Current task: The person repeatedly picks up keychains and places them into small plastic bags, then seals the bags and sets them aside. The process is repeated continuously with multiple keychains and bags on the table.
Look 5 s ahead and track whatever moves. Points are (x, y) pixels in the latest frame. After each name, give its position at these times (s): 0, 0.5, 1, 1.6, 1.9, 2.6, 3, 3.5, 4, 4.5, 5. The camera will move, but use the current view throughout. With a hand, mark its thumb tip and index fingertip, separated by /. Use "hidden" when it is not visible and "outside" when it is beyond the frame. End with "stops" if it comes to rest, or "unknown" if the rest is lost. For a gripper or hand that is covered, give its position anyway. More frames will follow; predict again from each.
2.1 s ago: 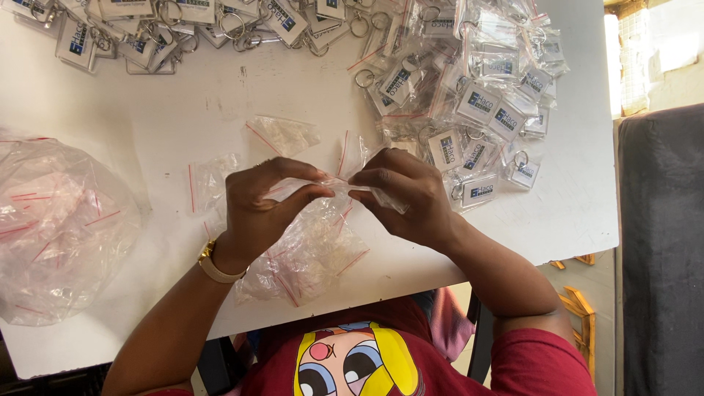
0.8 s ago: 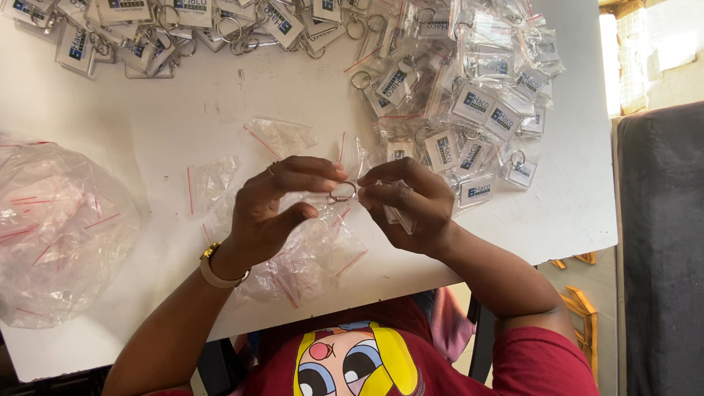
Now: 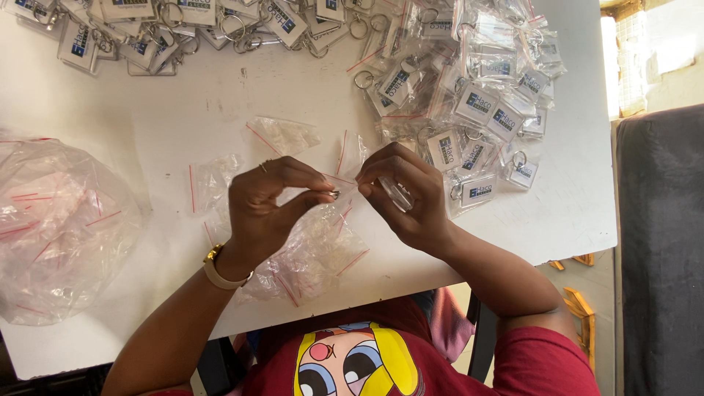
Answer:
acrylic logo keychain: (313, 195) (322, 197) (334, 196) (335, 201) (338, 203) (345, 201) (445, 126) hidden hidden hidden hidden
small clear zip bag: (332, 189) (339, 191) (337, 190) (339, 197) (343, 200) (346, 195) (447, 126) hidden hidden hidden hidden
acrylic logo keychain: (397, 194) (393, 198) (401, 186) (394, 202) (388, 206) (400, 217) (522, 176) (610, 105) (471, 129) (400, 157) (380, 164)
small clear zip bag: hidden hidden hidden hidden hidden hidden hidden hidden hidden (346, 226) (318, 185)
acrylic logo keychain: hidden hidden hidden hidden hidden hidden hidden hidden hidden (419, 163) (400, 175)
left hand: (334, 196)/(328, 190) (341, 203)/(349, 193) (318, 185)/(316, 185) (335, 196)/(330, 201) (343, 201)/(340, 203) (336, 206)/(328, 208) (294, 155)/(300, 153) (304, 161)/(286, 129) (336, 276)/(353, 191) (352, 232)/(346, 226) (335, 190)/(328, 182)
right hand: (360, 183)/(361, 186) (354, 191)/(356, 190) (366, 181)/(365, 178) (351, 201)/(352, 195) (349, 204)/(353, 201) (357, 210)/(364, 209) (489, 144)/(493, 146) (601, 67)/(584, 75) (467, 141)/(460, 106) (394, 164)/(389, 142) (372, 174)/(365, 163)

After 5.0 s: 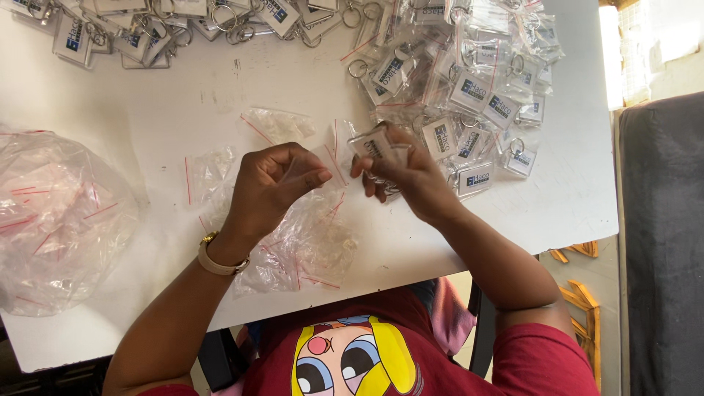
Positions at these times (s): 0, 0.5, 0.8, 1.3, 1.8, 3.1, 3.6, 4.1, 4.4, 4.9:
acrylic logo keychain: (374, 148) (372, 174) (364, 172) (346, 180) (305, 159) (322, 185) (325, 194) (330, 188) (338, 186) (500, 27)
small clear zip bag: (311, 171) (318, 165) (320, 165) (321, 179) (308, 160) (335, 180) (336, 190) (338, 182) (343, 180) (500, 29)
acrylic logo keychain: (394, 160) (387, 187) (385, 185) (378, 188) (400, 171) (389, 186) (380, 192) (397, 183) (406, 186) (525, 92)
left hand: (328, 175)/(321, 168) (323, 161)/(323, 163) (320, 162)/(326, 168) (337, 174)/(338, 170) (298, 146)/(291, 145) (326, 176)/(322, 175) (336, 187)/(334, 187) (330, 181)/(320, 181) (330, 179)/(321, 184) (312, 158)/(311, 151)
right hand: (366, 159)/(359, 149) (353, 183)/(359, 170) (351, 175)/(357, 171) (347, 185)/(353, 184) (361, 173)/(367, 163) (352, 179)/(357, 178) (341, 190)/(348, 187) (359, 175)/(355, 176) (364, 178)/(368, 177) (494, 63)/(496, 59)

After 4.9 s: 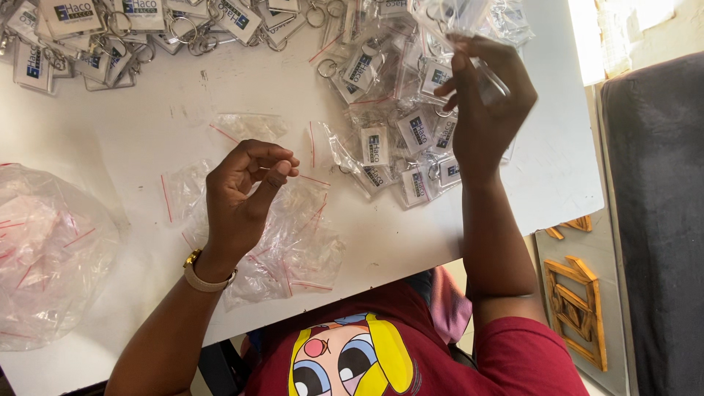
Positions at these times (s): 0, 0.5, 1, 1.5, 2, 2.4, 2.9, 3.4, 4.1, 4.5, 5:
acrylic logo keychain: (492, 79) (490, 77) (344, 177) (347, 177) (352, 176) (351, 188) (362, 169) (362, 163) (356, 179) (363, 176) (335, 189)
small clear zip bag: (249, 128) (249, 128) (249, 128) (239, 118) (306, 192) (302, 192) (308, 179) (309, 168) (299, 175) (300, 170) (291, 182)
left hand: (288, 165)/(286, 158) (283, 166)/(281, 157) (324, 201)/(297, 141) (245, 128)/(207, 96) (309, 175)/(306, 181) (316, 196)/(300, 191) (322, 203)/(298, 197) (292, 166)/(295, 169) (301, 175)/(293, 185) (310, 177)/(286, 191) (306, 177)/(290, 193)
right hand: (457, 54)/(459, 49) (462, 56)/(471, 50) (329, 179)/(323, 168) (342, 181)/(331, 169) (319, 206)/(322, 152) (317, 215)/(315, 176) (335, 173)/(333, 153) (339, 171)/(334, 149) (321, 180)/(322, 161) (333, 167)/(335, 155) (325, 185)/(322, 182)

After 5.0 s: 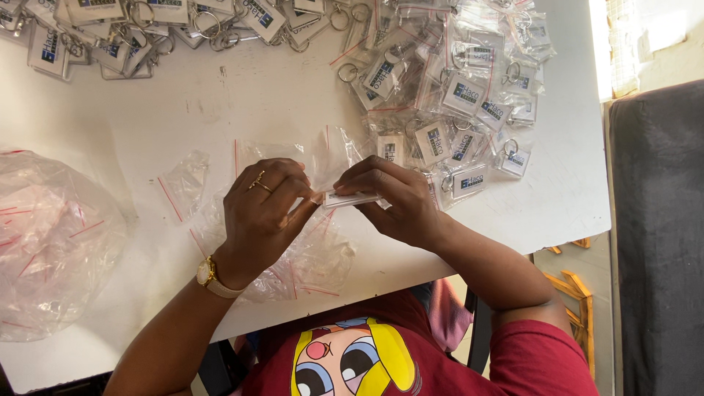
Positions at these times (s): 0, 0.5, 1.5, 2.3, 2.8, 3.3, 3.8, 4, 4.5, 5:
acrylic logo keychain: (352, 198) (347, 187) (332, 192) (318, 179) (324, 179) (319, 162) (330, 157) (325, 185) (328, 195) (334, 195)
small clear zip bag: (316, 192) (324, 185) (318, 192) (297, 168) (302, 168) (310, 147) (329, 157) (322, 182) (330, 190) (336, 190)
left hand: (323, 184)/(306, 198) (320, 187)/(326, 173) (334, 203)/(280, 174) (326, 192)/(319, 189) (319, 184)/(310, 181) (330, 188)/(323, 180) (329, 185)/(325, 183) (325, 183)/(320, 187) (327, 187)/(324, 190) (327, 191)/(325, 192)
right hand: (342, 193)/(340, 190) (346, 186)/(337, 181) (346, 213)/(352, 201) (333, 210)/(342, 197) (341, 201)/(346, 194) (346, 189)/(343, 183) (341, 189)/(338, 187) (350, 184)/(346, 179) (346, 190)/(345, 178) (343, 188)/(349, 182)

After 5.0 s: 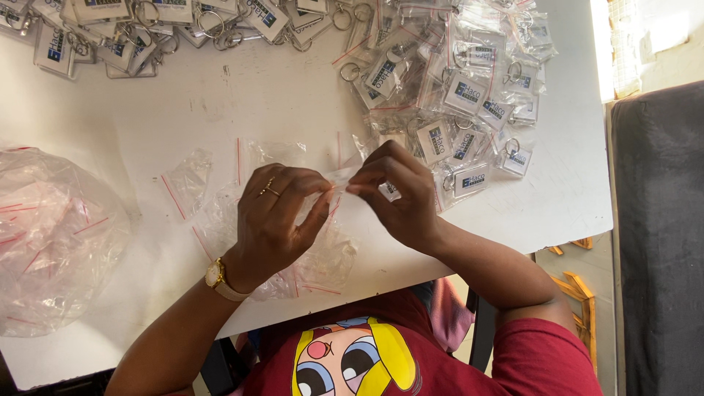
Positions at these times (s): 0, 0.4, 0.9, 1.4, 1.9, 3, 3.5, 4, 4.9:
acrylic logo keychain: (336, 192) (338, 195) (328, 194) (334, 201) (338, 200) (382, 179) (386, 91) (365, 104) (365, 104)
small clear zip bag: (338, 187) (341, 188) (331, 190) (336, 196) (340, 196) (378, 174) (386, 95) (364, 109) (364, 109)
left hand: (329, 188)/(327, 189) (320, 185)/(322, 187) (328, 213)/(329, 212) (330, 192)/(325, 189) (333, 192)/(332, 195) (305, 182)/(297, 192) (315, 186)/(306, 194) (286, 165)/(282, 176) (299, 151)/(279, 130)
right hand: (344, 185)/(351, 180) (360, 175)/(361, 172) (346, 187)/(342, 175) (342, 189)/(344, 184) (342, 195)/(346, 192) (386, 159)/(392, 158) (403, 111)/(406, 104) (398, 120)/(414, 131) (339, 186)/(342, 184)

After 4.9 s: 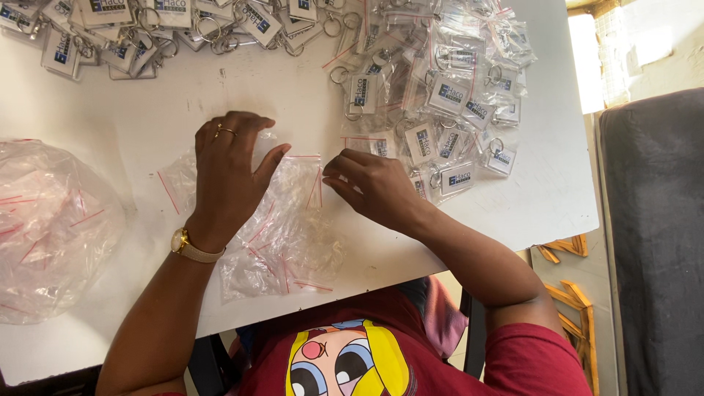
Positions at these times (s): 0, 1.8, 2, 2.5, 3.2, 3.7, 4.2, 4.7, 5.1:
acrylic logo keychain: hidden hidden hidden (308, 184) (368, 165) (349, 193) (344, 184) (339, 176) (339, 190)
acrylic logo keychain: hidden hidden outside (274, 157) (295, 190) (301, 199) (307, 206) (297, 207) (288, 208)
acrylic logo keychain: hidden hidden hidden (268, 141) (288, 164) (312, 189) (305, 185) (298, 182) (293, 179)
left hand: (289, 145)/(270, 125) outside outside (240, 136)/(262, 108) (263, 139)/(294, 122) (262, 147)/(322, 124) (276, 161)/(320, 125) (283, 161)/(323, 150) (264, 146)/(297, 130)
right hand: (328, 179)/(330, 177) (326, 180)/(325, 179) (326, 179)/(321, 173) (318, 192)/(318, 186) (354, 163)/(364, 158) (318, 200)/(310, 198) (310, 206)/(311, 185) (341, 177)/(349, 156) (335, 182)/(328, 150)

